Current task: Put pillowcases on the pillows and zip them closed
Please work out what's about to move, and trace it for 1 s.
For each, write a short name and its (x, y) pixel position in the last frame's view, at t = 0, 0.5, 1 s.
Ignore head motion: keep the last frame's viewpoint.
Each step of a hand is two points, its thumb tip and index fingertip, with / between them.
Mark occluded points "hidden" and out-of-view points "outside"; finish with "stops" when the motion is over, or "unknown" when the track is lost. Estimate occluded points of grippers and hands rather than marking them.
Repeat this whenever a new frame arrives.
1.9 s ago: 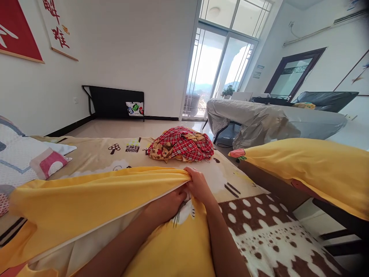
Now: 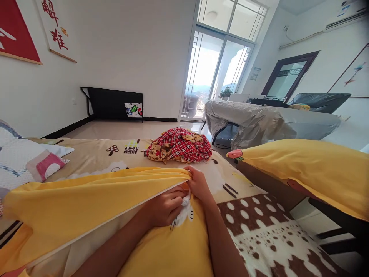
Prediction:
white pillow insert: (89, 246) (95, 236) (91, 244)
left hand: (182, 205)/(184, 212) (184, 190)/(185, 192) (182, 190)/(182, 189)

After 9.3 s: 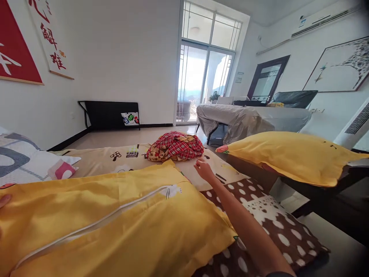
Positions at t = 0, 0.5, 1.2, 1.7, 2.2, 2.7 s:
right hand: (195, 166)/(196, 168) (212, 191)/(215, 198) (222, 261)/(216, 260) outside outside (212, 257)/(206, 243)

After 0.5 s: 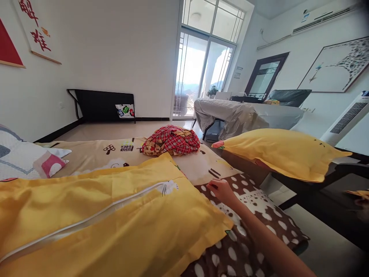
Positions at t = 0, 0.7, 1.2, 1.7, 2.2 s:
right hand: (207, 185)/(209, 191) (215, 254)/(210, 253) outside outside (206, 248)/(200, 235)

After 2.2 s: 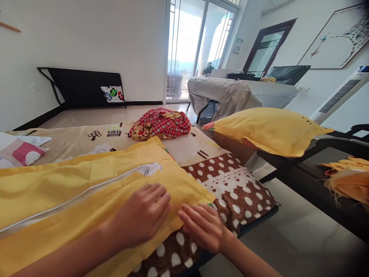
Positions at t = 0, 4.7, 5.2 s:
yellow zippered pillowcase: (95, 196) (41, 220) (36, 213)
white pillow insert: (69, 205) (14, 234) (42, 242)
right hand: (185, 220)/(180, 210) (91, 201)/(89, 176) (143, 192)/(144, 191)

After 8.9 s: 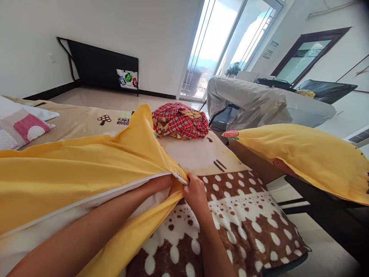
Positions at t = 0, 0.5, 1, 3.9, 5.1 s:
yellow zippered pillowcase: (92, 181) (94, 183) (95, 180) (84, 179) (82, 179)
right hand: (188, 186)/(183, 183) (180, 178)/(183, 175) (184, 179)/(184, 174) (190, 190)/(185, 182) (188, 183)/(183, 181)

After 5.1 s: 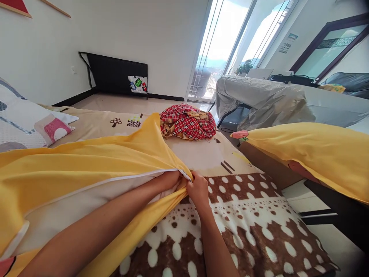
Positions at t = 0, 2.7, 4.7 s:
yellow zippered pillowcase: (95, 173) (99, 172) (84, 173)
right hand: (192, 183)/(188, 180) (193, 182)/(188, 176) (193, 169)/(190, 167)

